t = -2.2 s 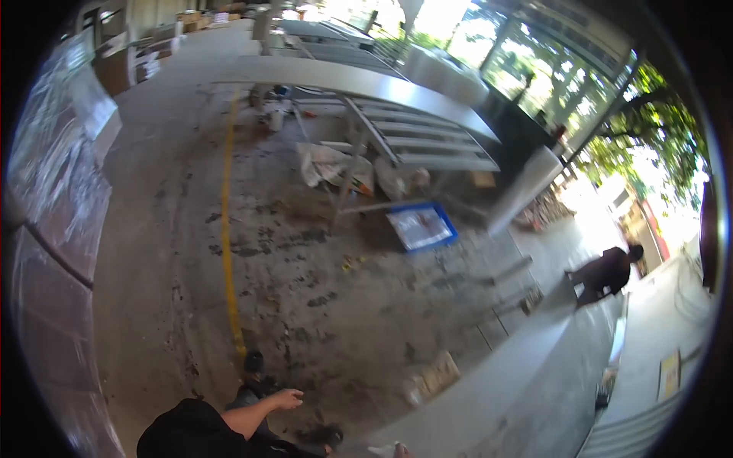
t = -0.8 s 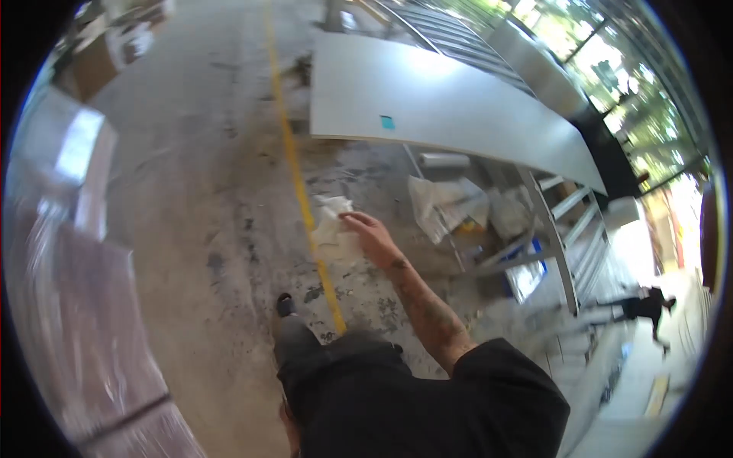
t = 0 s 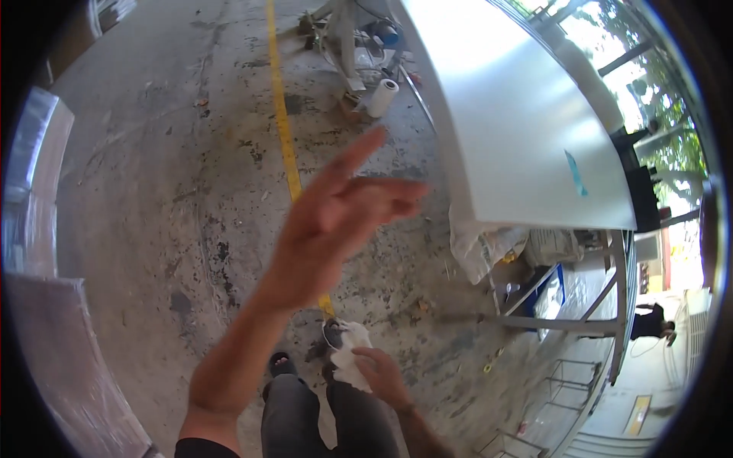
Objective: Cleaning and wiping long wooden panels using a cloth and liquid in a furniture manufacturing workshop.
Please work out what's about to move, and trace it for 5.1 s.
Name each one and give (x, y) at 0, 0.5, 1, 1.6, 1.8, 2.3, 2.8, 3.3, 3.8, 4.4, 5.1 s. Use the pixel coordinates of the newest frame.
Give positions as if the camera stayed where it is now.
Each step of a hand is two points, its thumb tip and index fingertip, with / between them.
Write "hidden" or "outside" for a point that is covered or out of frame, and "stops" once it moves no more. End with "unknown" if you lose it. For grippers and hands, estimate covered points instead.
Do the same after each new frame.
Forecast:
wide grey panel with blue sticker: (533, 132) (518, 127) (523, 122) (495, 112) (508, 98) (511, 148) (543, 159) (551, 164) (562, 170) (583, 250) (588, 360)
white cloth: (350, 353) (379, 370) (403, 334) (422, 271) (396, 270) (364, 264) (339, 270) (343, 254) hidden hidden hidden
left hand: (372, 198)/(377, 131) (468, 183)/(421, 127) (388, 170)/(355, 136) outside/(368, 25) outside/(389, 31) (379, 23)/(387, 63) (352, 2)/(361, 11) outside/(378, 7) outside/(371, 9) (407, 107)/(381, 123) (477, 374)/(446, 363)
right hand: (358, 364)/(355, 352) (388, 381)/(383, 371) (422, 328)/(393, 315) (416, 215)/(390, 198) (413, 188)/(392, 163) (414, 288)/(400, 269) (438, 299)/(421, 285) (436, 314)/(421, 296) (437, 345)/(419, 327) outside outside

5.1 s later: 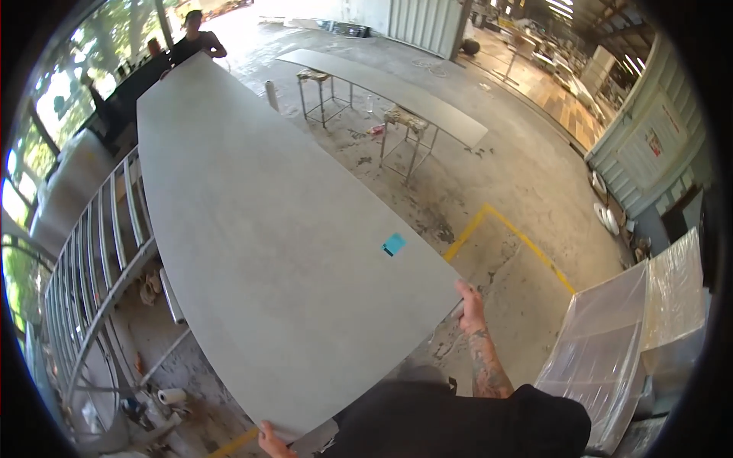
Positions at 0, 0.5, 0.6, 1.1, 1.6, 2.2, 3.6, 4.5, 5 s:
wide grey panel with blue sticker: (252, 208) (327, 160) (337, 159) (373, 124) (369, 110) (371, 117) (377, 117) (372, 119) (370, 111)
narrow grey panel: (387, 87) (387, 87) (387, 87) (387, 87) (387, 87) (387, 87) (387, 87) (387, 87) (409, 96)
white cloth: hidden hidden hidden (490, 180) (477, 163) (477, 167) hidden hidden hidden
left hand: (261, 420)/(268, 419) (340, 348)/(346, 356) (362, 327)/(365, 339) (423, 227)/(422, 238) (421, 190)/(418, 196) (402, 199)/(402, 210) (412, 198)/(413, 211) (421, 206)/(417, 213) (440, 181)/(436, 183)
right hand: (460, 283)/(454, 282) (486, 206)/(481, 209) (485, 195)/(480, 199) (483, 164)/(478, 167) (476, 147)/(473, 153) (473, 155)/(472, 162) (485, 137)/(480, 142) (486, 137)/(480, 147) (483, 142)/(477, 147)

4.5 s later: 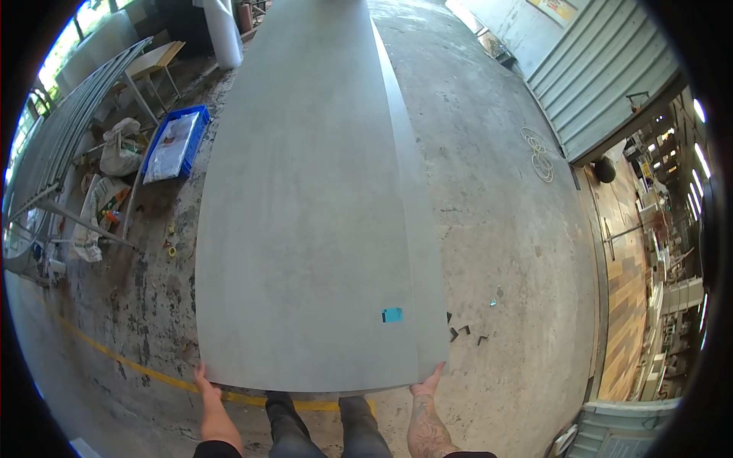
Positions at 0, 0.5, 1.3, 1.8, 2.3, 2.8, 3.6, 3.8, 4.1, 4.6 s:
wide grey panel with blue sticker: (304, 177) (307, 163) (302, 149) (364, 179) (354, 202) (416, 224) stops
narrow grey panel: (412, 189) (419, 177) (550, 154) (566, 178) (512, 251) (439, 208) (371, 217) (358, 212) (373, 190) (353, 262)
white cloth: hidden hidden hidden (633, 356) (548, 376) (490, 385) (468, 387) (467, 361) (438, 347) (423, 349)
left hand: (202, 361)/(204, 358) (242, 369)/(257, 358) (254, 370)/(267, 360) (335, 366)/(346, 369) (405, 372)/(381, 361) (438, 372)/(434, 349) (311, 353)/(292, 341) (292, 366)/(272, 351) (286, 371)/(242, 359) (301, 371)/(270, 351)
right hand: (447, 362)/(430, 357) (431, 365)/(420, 358) (579, 356)/(585, 348) (599, 387)/(615, 376) (506, 395)/(518, 391) (434, 402)/(447, 388) (473, 381)/(478, 370) (462, 355)/(467, 340) (399, 361)/(417, 337) (392, 364)/(415, 338)

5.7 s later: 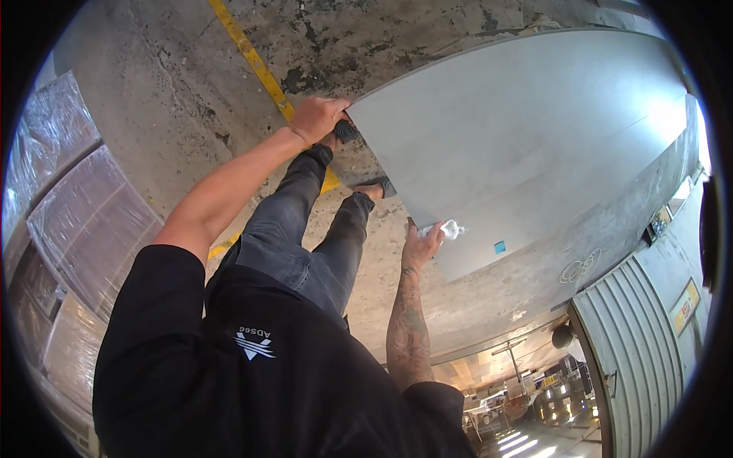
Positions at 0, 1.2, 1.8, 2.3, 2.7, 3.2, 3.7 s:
narrow grey panel: (521, 114) (577, 83) (577, 83) (577, 83) (577, 83) (577, 83) hidden
white cloth: (447, 230) (383, 189) (358, 136) hidden hidden hidden hidden
roll of yellowish tape: hidden hidden hidden hidden hidden (331, 318) (427, 260)
left hand: (345, 113)/(350, 104) (310, 145)/(313, 129) (405, 196)/(412, 171) unknown
right hand: (411, 221)/(443, 218) (436, 261)/(452, 252) (434, 293)/(438, 283) (355, 311)/(351, 302) (286, 341)/(285, 329) (334, 316)/(329, 311) (425, 248)/(429, 259)

